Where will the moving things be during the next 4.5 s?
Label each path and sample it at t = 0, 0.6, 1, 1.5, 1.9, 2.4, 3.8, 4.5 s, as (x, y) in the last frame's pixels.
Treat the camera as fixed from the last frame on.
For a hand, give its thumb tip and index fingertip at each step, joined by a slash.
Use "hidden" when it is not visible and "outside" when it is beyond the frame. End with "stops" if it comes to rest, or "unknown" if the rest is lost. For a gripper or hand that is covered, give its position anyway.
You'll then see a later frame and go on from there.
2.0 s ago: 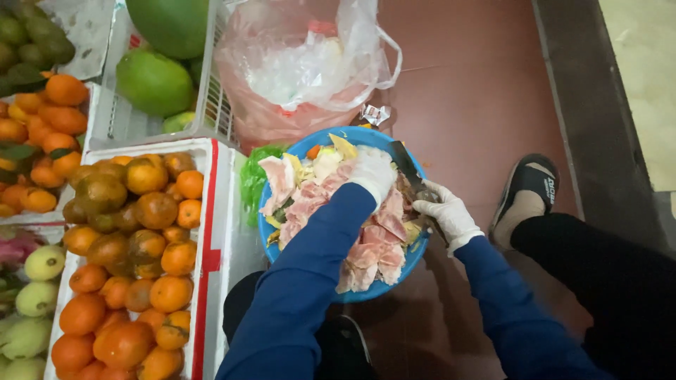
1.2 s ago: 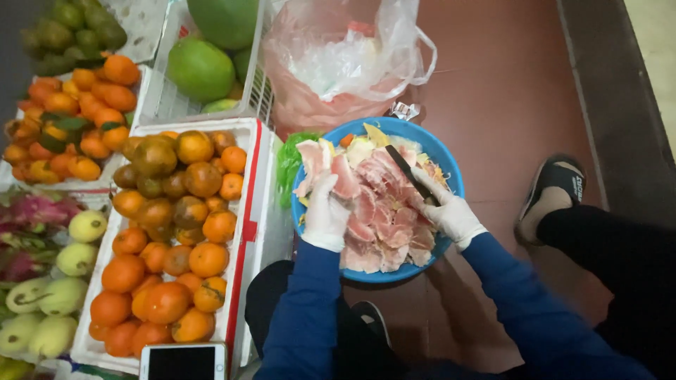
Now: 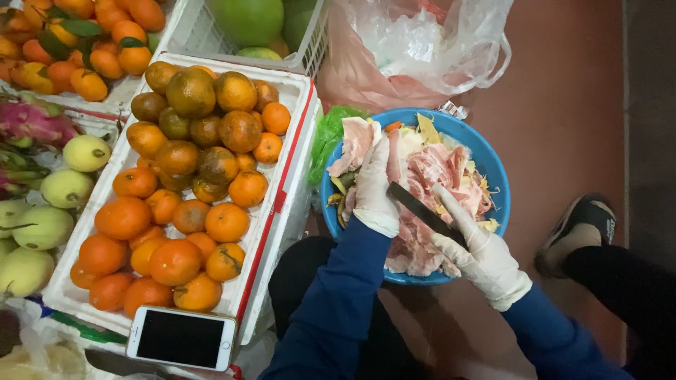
dark-bladed knife: (435, 221) (430, 208) (432, 222) (431, 221) (432, 220) (423, 208) (447, 185) (451, 213)
pink pomelo segment: (394, 160) (412, 168) (401, 166) (396, 165) (396, 165) (410, 168) (433, 188) (426, 174)
left hand: (368, 137)/(378, 132) (394, 156)/(399, 146) (388, 141)/(396, 146) (382, 147)/(395, 138) (381, 144)/(393, 140) (396, 160)/(405, 158) (426, 162)/(431, 163) (410, 163)/(418, 153)
right hand: (427, 243)/(434, 188) (425, 229)/(434, 177) (426, 246)/(434, 186) (429, 244)/(433, 186) (428, 243)/(432, 185) (419, 230)/(428, 174) (459, 205)/(451, 184) (452, 244)/(465, 178)

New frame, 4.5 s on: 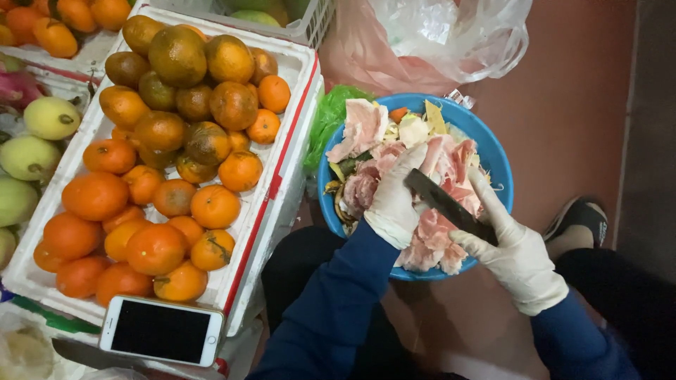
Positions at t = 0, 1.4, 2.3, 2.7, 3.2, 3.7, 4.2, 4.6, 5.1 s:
dark-bladed knife: (457, 212) (485, 184) (457, 193) (454, 170) (469, 202) (459, 193) (483, 198) (510, 168) (498, 164)
pink pomelo segment: (431, 169) (433, 176) (429, 186) (436, 194) (429, 185) (429, 191) (439, 188) (442, 193) (449, 188)
left hand: (416, 156)/(424, 146) (424, 156)/(439, 147) (419, 157)/(426, 156) (434, 164)/(440, 167) (420, 157)/(430, 154) (424, 145)/(415, 186) (436, 169)/(446, 153) (448, 175)/(467, 158) (452, 177)/(465, 173)
right hand: (456, 244)/(475, 176) (482, 212)/(488, 156) (451, 220)/(462, 159) (451, 205)/(456, 150) (464, 229)/(473, 167) (451, 218)/(460, 155) (475, 191)/(457, 162) (520, 164)/(484, 146) (503, 161)/(486, 139)

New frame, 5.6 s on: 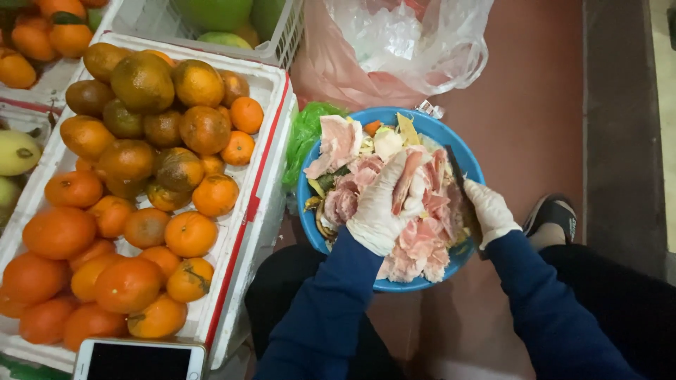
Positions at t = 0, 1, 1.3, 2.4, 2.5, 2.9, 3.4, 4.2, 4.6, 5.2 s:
dark-bladed knife: (464, 195) hidden hidden hidden hidden hidden hidden (463, 215) stops
pink pomelo segment: (407, 179) (410, 186) (412, 186) (405, 184) (407, 184) (411, 182) (423, 188) (403, 178) (404, 177) (403, 187)
left hand: (399, 161)/(411, 155) (399, 165)/(413, 154) (397, 167)/(406, 157) (394, 163)/(396, 160) (395, 162)/(397, 160) (397, 165)/(406, 154) (413, 158)/(424, 161) (389, 160)/(392, 159) (408, 142)/(394, 127) (403, 159)/(385, 158)
right hand: (468, 185)/(464, 183) (418, 192)/(417, 185) (416, 190)/(414, 185) (412, 197)/(411, 187) (414, 196)/(413, 188) (419, 191)/(419, 189) (434, 185)/(434, 186) (435, 194)/(436, 196) (405, 196)/(408, 199) (422, 204)/(422, 207)

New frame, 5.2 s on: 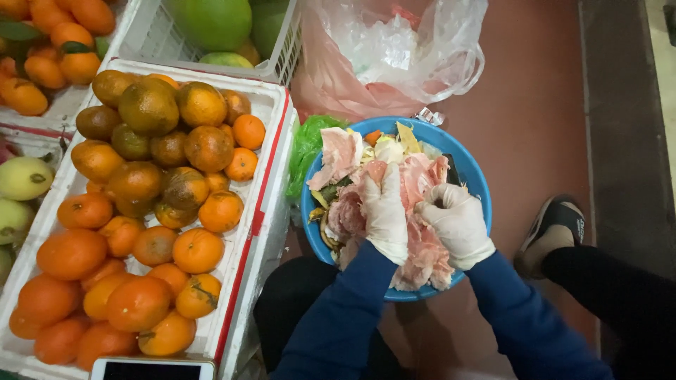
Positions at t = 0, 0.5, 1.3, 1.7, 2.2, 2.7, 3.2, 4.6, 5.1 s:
pink pomelo segment: (402, 190) (419, 194) (412, 179) (442, 187) (433, 185) (431, 190) (422, 182) (428, 197) (400, 187)
left hand: (401, 163)/(384, 162) (421, 170)/(425, 159) (421, 172)/(413, 159) (431, 175)/(428, 152) (416, 175)/(420, 154) (425, 171)/(430, 150) (437, 185)/(428, 159) (425, 182)/(429, 176) (391, 160)/(401, 154)
right hand: (422, 207)/(422, 209) (462, 173)/(455, 172) (415, 199)/(421, 170) (447, 179)/(449, 137) (453, 177)/(453, 165) (450, 185)/(449, 176) (443, 180)/(445, 164) (448, 187)/(448, 183) (413, 207)/(414, 206)

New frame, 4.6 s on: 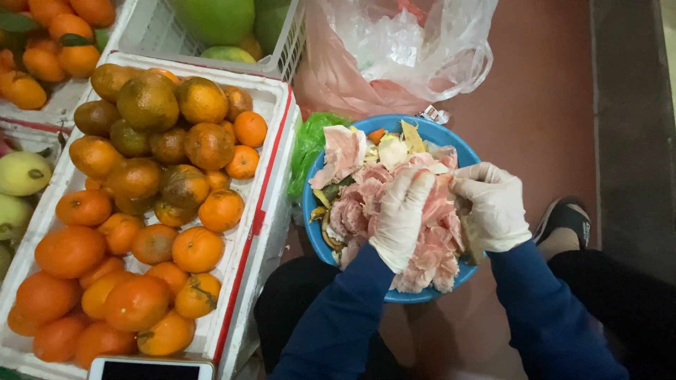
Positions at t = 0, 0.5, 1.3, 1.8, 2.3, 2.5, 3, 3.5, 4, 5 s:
pink pomelo segment: (433, 195) (405, 185) (411, 187) (421, 189) (393, 179) (405, 179) (421, 189) (424, 192) (428, 193) (422, 196)
left hand: (431, 180)/(435, 174) (397, 157)/(407, 150) (421, 159)/(409, 155) (420, 166)/(428, 161) (381, 154)/(399, 145) (382, 143)/(399, 137) (426, 169)/(423, 151) (425, 174)/(423, 157) (428, 176)/(425, 160) (426, 176)/(426, 170)
right hand: (454, 185)/(454, 181) (417, 205)/(418, 203) (429, 205)/(429, 204) (466, 179)/(465, 177) (471, 185)/(474, 181) (443, 185)/(445, 175) (428, 185)/(432, 178) (442, 185)/(444, 179) (446, 178)/(449, 175) (440, 186)/(443, 181)

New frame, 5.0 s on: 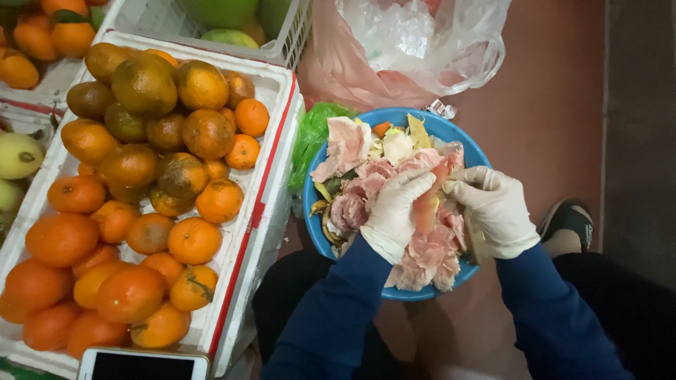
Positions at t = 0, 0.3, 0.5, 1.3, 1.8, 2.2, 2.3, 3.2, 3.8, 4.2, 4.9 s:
pink pomelo segment: (428, 196) (429, 201) (428, 202) (422, 190) (422, 192) (419, 190) (420, 190) (420, 184) (412, 184) (403, 180) (399, 187)
left hand: (433, 176)/(433, 170) (438, 179)/(433, 168) (435, 179)/(433, 171) (419, 162)/(416, 152) (419, 162)/(417, 151) (419, 160)/(418, 151) (417, 161)/(417, 152) (418, 160)/(420, 150) (405, 161)/(407, 150) (385, 155)/(393, 153) (393, 153)/(399, 142)
right hand: (447, 187)/(450, 182) (446, 189)/(450, 184) (449, 189)/(452, 183) (441, 201)/(445, 196) (438, 197)/(436, 191) (433, 201)/(431, 193) (435, 202)/(431, 193) (431, 205)/(430, 198) (437, 195)/(437, 194) (436, 193)/(441, 186) (457, 202)/(457, 183)

